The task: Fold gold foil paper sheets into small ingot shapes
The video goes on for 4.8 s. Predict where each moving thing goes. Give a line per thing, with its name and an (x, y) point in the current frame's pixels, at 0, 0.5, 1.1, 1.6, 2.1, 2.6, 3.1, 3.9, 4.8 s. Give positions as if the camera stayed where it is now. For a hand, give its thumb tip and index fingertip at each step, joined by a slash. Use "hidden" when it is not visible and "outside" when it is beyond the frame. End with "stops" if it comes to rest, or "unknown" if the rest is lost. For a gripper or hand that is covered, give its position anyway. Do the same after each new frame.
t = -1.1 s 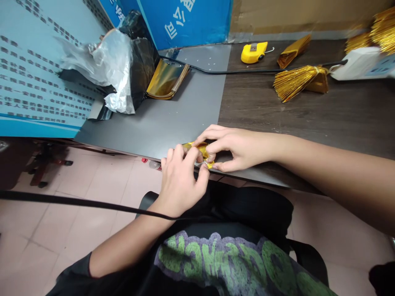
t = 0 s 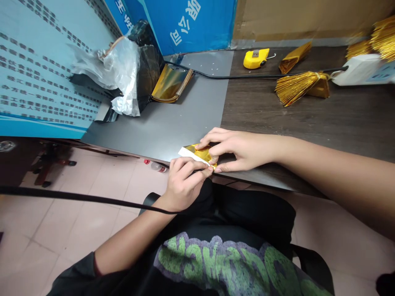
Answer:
folded gold foil sheet: (199, 155) (199, 154) (197, 161) (198, 166) (199, 159) (199, 158) (198, 157) stops
left hand: (205, 172)/(211, 173) (204, 173)/(209, 171) (178, 158)/(177, 160) (184, 162)/(175, 154) (184, 148)/(184, 139) (186, 145)/(189, 144) (186, 152)/(190, 147) (182, 153)/(186, 146) (182, 134)/(186, 127)
right hand: (215, 171)/(215, 169) (214, 170)/(215, 169) (212, 174)/(215, 172) (213, 179)/(214, 175) (204, 179)/(206, 170) (201, 175)/(208, 168) stops

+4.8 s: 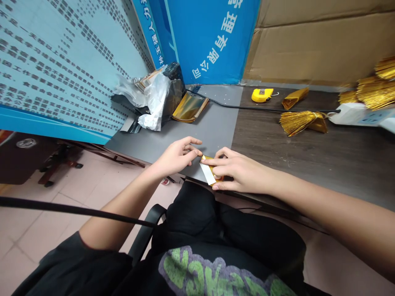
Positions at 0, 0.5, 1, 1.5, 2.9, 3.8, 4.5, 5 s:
left hand: (199, 150)/(202, 145) (205, 150)/(205, 150) (206, 154)/(205, 153) (205, 171)/(208, 162) (200, 182)/(202, 177) (201, 174)/(200, 174) (200, 170)/(195, 174) (200, 168)/(190, 176)
right hand: (213, 189)/(221, 185) (212, 189)/(224, 185) (212, 189)/(221, 185) (227, 182)/(217, 183) (231, 193)/(226, 183) (226, 178)/(230, 181) (224, 171)/(233, 176) (224, 169)/(236, 176)

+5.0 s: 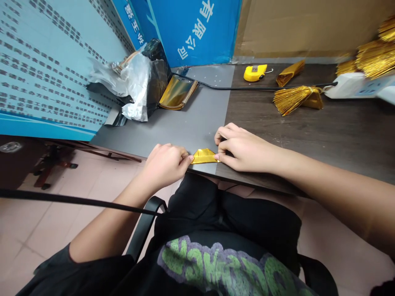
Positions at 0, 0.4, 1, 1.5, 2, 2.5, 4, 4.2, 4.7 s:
folded gold foil sheet: (204, 156) (204, 156) (204, 156) (204, 157) (204, 157) (203, 156) (197, 159) (196, 157) (194, 157)
left hand: (191, 157)/(181, 166) (192, 158)/(185, 166) (191, 158)/(185, 166) (190, 157)/(183, 166) (190, 158)/(183, 165) (190, 158)/(184, 166) (188, 158)/(184, 152) (184, 157)/(185, 145) (180, 161)/(188, 155)
right hand: (215, 156)/(228, 163) (215, 155)/(229, 162) (216, 153)/(223, 157) (215, 153)/(221, 153) (215, 152)/(222, 154) (215, 153)/(219, 152) (200, 183)/(194, 152) (206, 182)/(193, 152) (207, 180)/(191, 155)

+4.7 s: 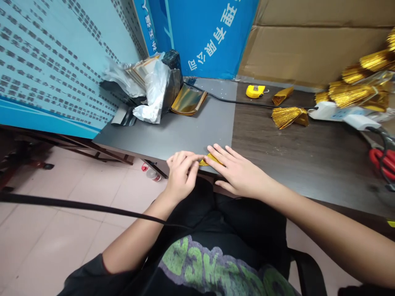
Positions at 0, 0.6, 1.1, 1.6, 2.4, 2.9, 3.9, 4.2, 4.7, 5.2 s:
folded gold foil sheet: (208, 160) (212, 160) (212, 168) (221, 163) (245, 110) (265, 107) (250, 128) (253, 132) (249, 125) hidden
tied bundle of folded gold ingots: (290, 117) (290, 117) (290, 117) (290, 117) (290, 117) (290, 117) (277, 115) (256, 119) (255, 120) (253, 120)
left hand: (196, 162)/(203, 157) (199, 169)/(204, 165) (198, 171)/(205, 171) (209, 158)/(210, 160) (259, 93)/(244, 110) (267, 111)/(252, 112) (243, 131)/(246, 131) (252, 135)/(250, 134) (251, 128)/(245, 127) (249, 121)/(242, 122)
right hand: (217, 182)/(205, 157) (223, 178)/(220, 161) (225, 176)/(222, 171) (239, 164)/(231, 165) (252, 110)/(245, 111) (262, 113)/(260, 100) (282, 118)/(285, 112) (259, 122)/(261, 118) (259, 126)/(256, 117) (257, 125)/(255, 114)

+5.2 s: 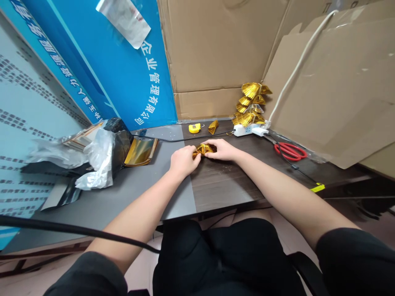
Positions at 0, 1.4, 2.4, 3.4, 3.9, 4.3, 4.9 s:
left hand: (198, 155)/(194, 156) (198, 156)/(197, 154) (195, 153)/(195, 153) (201, 155)/(200, 153) (199, 155)/(201, 152) (199, 155)/(200, 154) (201, 154)/(197, 154)

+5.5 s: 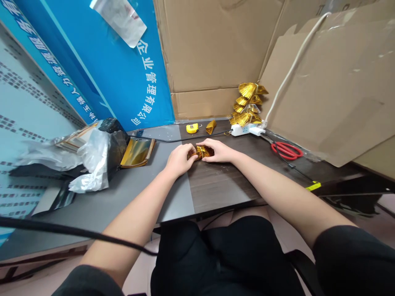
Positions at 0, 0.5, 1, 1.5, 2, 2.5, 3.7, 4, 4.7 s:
tied bundle of folded gold ingots: (202, 151) (203, 151) (202, 151) (202, 150) (203, 149) (203, 149) (203, 150) (203, 150) (200, 137)
left hand: (195, 156)/(193, 156) (197, 155)/(196, 156) (199, 154)/(198, 156) (198, 154)/(197, 156) (196, 153)/(198, 154) (197, 151)/(201, 152) (196, 153)/(195, 153) (196, 153)/(194, 154) (194, 143)/(192, 139)
right hand: (203, 160)/(195, 146) (204, 158)/(198, 152) (204, 158)/(197, 152) (202, 155)/(194, 149) (203, 153)/(195, 146) (201, 153)/(193, 145) (201, 155)/(194, 140) (201, 156)/(193, 142) (196, 138)/(197, 131)

